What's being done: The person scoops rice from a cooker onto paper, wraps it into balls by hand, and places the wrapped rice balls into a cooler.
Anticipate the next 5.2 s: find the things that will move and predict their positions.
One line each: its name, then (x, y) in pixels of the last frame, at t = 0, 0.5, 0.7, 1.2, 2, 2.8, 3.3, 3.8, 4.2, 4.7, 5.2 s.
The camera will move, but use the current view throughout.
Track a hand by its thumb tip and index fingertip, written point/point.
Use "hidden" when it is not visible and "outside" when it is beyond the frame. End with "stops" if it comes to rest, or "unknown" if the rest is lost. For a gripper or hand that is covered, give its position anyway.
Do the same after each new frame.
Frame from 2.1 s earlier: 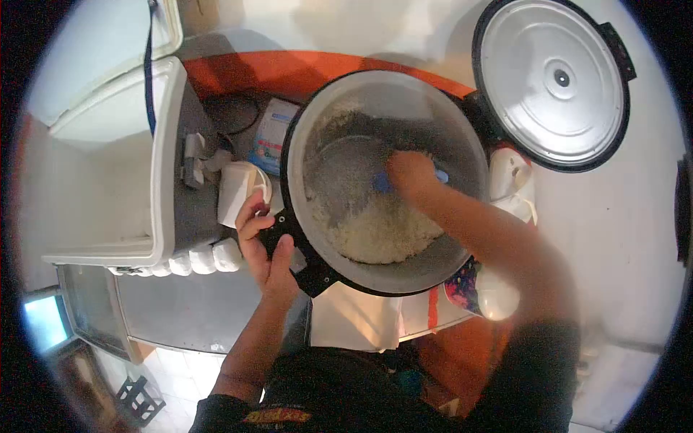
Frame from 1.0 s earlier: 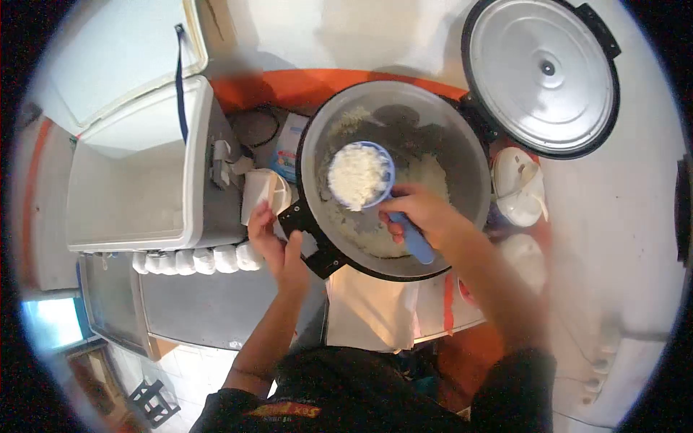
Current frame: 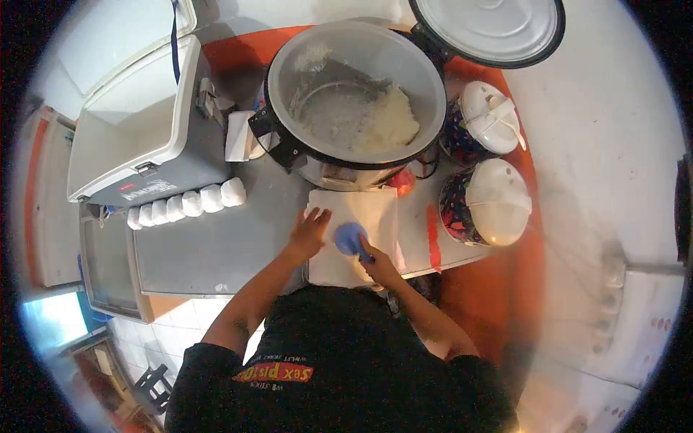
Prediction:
blue plastic rice scoop: (352, 240) (424, 201) (427, 185) stops
white paper wrap with rice: (352, 238) (357, 236) (356, 235) (356, 237) (348, 253) (348, 262) (356, 247) (351, 240) (351, 242) (351, 234) (342, 241)
left hand: (324, 241)/(328, 207) (345, 216)/(341, 194) (340, 209)/(337, 192) (339, 223)/(345, 211) (314, 232)/(323, 220) (335, 259)/(337, 262) (348, 248)/(346, 239) (336, 228)/(333, 227) (331, 241)/(333, 235) (335, 229)/(335, 228) (328, 247)/(334, 235)
right hand: (360, 260)/(362, 230) (419, 215)/(431, 195) (419, 204)/(427, 190) (372, 210)/(368, 197) (362, 268)/(355, 240) (356, 270)/(357, 248) (364, 243)/(367, 238) (372, 231)/(371, 228) (372, 243)/(369, 234) (372, 225)/(372, 218) (341, 237)/(362, 226)

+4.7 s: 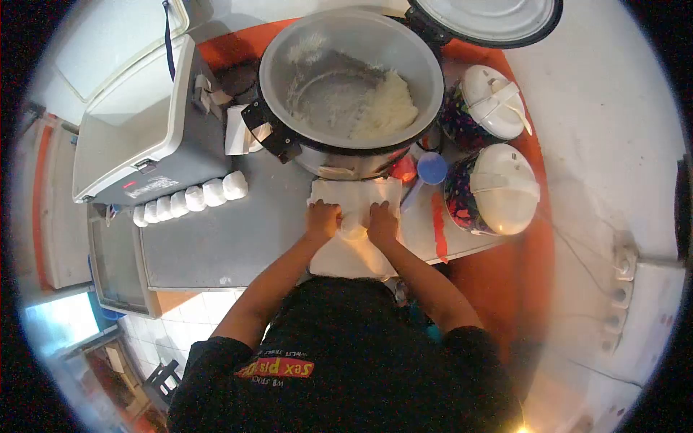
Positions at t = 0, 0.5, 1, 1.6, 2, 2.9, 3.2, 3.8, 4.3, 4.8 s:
blue plastic rice scoop: (430, 171) (430, 171) (430, 171) (430, 171) (430, 171) (452, 188) (381, 64) (351, 130) (316, 112) (312, 92)
white paper wrap with rice: (353, 224) (343, 231) (323, 220) (193, 239) (146, 241) (143, 237) stops
left hand: (337, 219)/(337, 218) (330, 238)/(336, 225) (316, 237)/(316, 222) (186, 243)/(192, 236) (140, 239)/(149, 242) (194, 210)/(183, 205) (244, 133)/(230, 117) (260, 112)/(245, 111) stops
right hand: (374, 214)/(374, 207) (342, 228)/(364, 216) (308, 228)/(322, 203) (363, 192)/(374, 185) (417, 180)/(420, 181) (440, 190)/(447, 187) (403, 72)/(402, 55) (371, 117)/(371, 118) (344, 106)/(336, 97) (322, 105)/(322, 106)

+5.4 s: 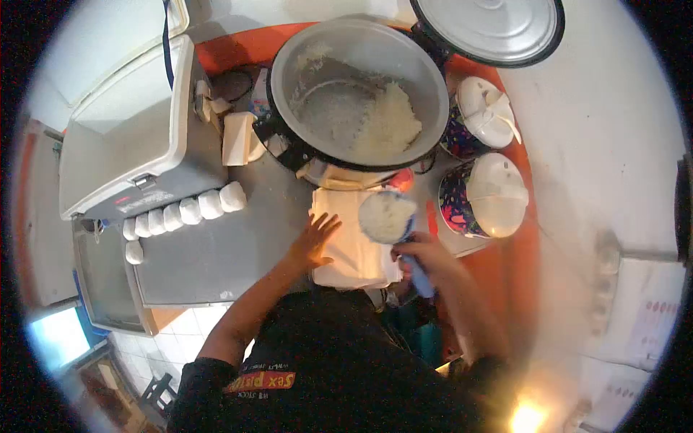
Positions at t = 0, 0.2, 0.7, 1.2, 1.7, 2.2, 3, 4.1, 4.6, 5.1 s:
blue plastic rice scoop: (392, 224) (352, 247) (358, 241) (421, 209) (425, 194) stops
left hand: (332, 255)/(338, 220) (329, 265)/(330, 220) (329, 252)/(334, 215) (345, 221)/(347, 199) (350, 228)/(349, 224) (319, 228)/(319, 218) (350, 245)/(347, 236) (341, 232)/(341, 228) (331, 241)/(336, 235) (336, 249)/(338, 241)
right hand: (395, 243)/(393, 236) (366, 262)/(365, 240) (365, 262)/(371, 233) (416, 222)/(434, 203) (378, 226)/(376, 205) (374, 264)/(364, 240) (365, 256)/(365, 245) (372, 237)/(373, 228) (372, 238)/(371, 229) (354, 226)/(366, 224)

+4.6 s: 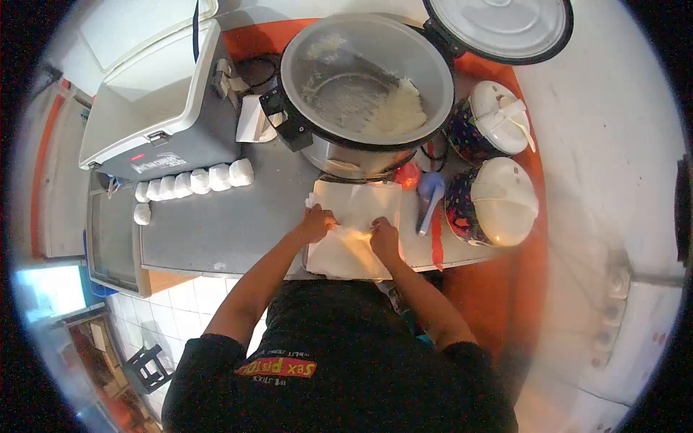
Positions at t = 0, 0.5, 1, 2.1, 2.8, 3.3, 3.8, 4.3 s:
blue plastic rice scoop: (431, 193) (431, 193) (431, 193) hidden (430, 45) (376, 99) (340, 134) (336, 80)
white paper wrap with rice: (352, 229) (352, 230) (334, 214) (160, 212) stops
left hand: (329, 227)/(335, 222) (332, 235)/(335, 227) (321, 232)/(321, 214) (147, 211)/(151, 218) (225, 143)/(214, 137) (280, 99)/(269, 94) stops
right hand: (370, 230)/(371, 221) (355, 216)/(368, 217) (316, 222)/(331, 204) (407, 187)/(411, 184) (423, 58)/(425, 48) (383, 89)/(384, 88) (364, 128)/(360, 129) (339, 94)/(338, 98)

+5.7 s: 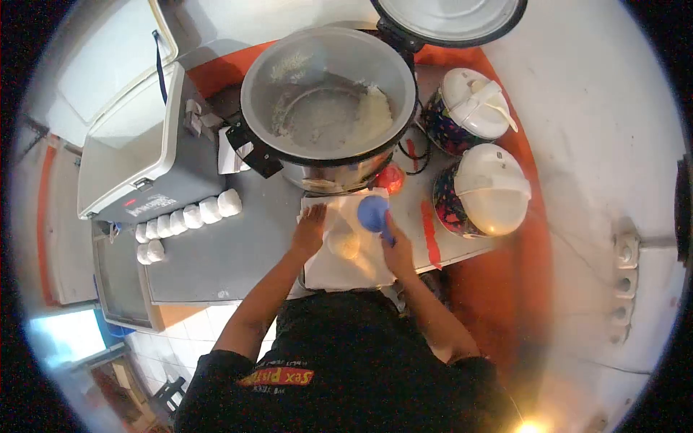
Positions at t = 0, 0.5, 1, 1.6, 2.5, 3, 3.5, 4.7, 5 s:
blue plastic rice scoop: (375, 215) (417, 189) (418, 202) stops
white paper wrap with rice: (345, 242) (346, 239) (337, 253) (340, 259) (344, 250) (341, 245) (341, 245) (342, 231) (336, 240)
left hand: (317, 224)/(325, 203) (332, 214)/(334, 208) (307, 230)/(308, 221) (328, 276)/(320, 278) (343, 249)/(338, 240) (321, 234)/(320, 231) (321, 229)/(321, 227) (325, 233)/(327, 231) (327, 248)/(327, 240)
right hand: (384, 240)/(387, 210) (415, 197)/(424, 181) (354, 266)/(343, 240) (348, 264)/(346, 245) (347, 249)/(348, 243) (363, 229)/(363, 224) (361, 234)/(361, 231) (360, 222)/(361, 216) (338, 228)/(356, 222)

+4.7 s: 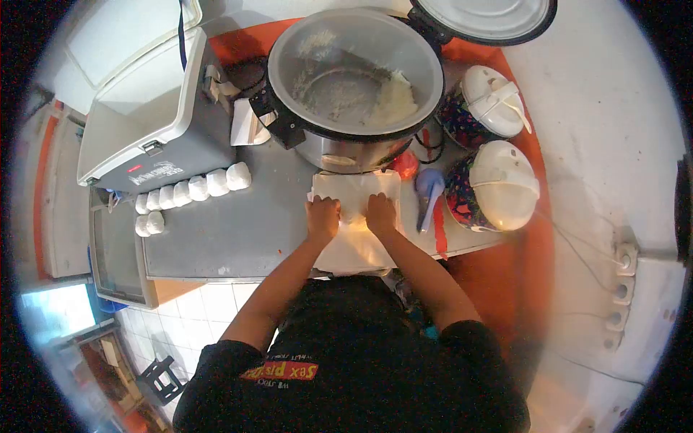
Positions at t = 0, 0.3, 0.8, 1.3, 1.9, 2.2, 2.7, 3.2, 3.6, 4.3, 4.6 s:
blue plastic rice scoop: (430, 189) (430, 189) (430, 189) (430, 189) (426, 181) (471, 183) (377, 106) (352, 159) (317, 120) (337, 155) (344, 156)
white paper wrap with rice: (353, 213) (347, 221) (341, 214) (282, 211) (169, 221) (171, 223) (170, 204) stops
left hand: (337, 213)/(338, 211) (338, 229)/(338, 221) (331, 232)/(331, 218) (277, 222)/(275, 211) (162, 219)/(165, 223) (164, 223)/(166, 224) (216, 142)/(205, 139) (271, 98)/(258, 91) stops
right hand: (371, 205)/(373, 199) (350, 209)/(368, 205) (328, 221)/(349, 202) (292, 205)/(303, 190) (408, 174)/(424, 170) (443, 173)/(456, 168) (375, 77)/(375, 74) (355, 115)/(355, 117) (332, 85)/(319, 77) (349, 117)/(344, 118) (353, 123)/(355, 124)

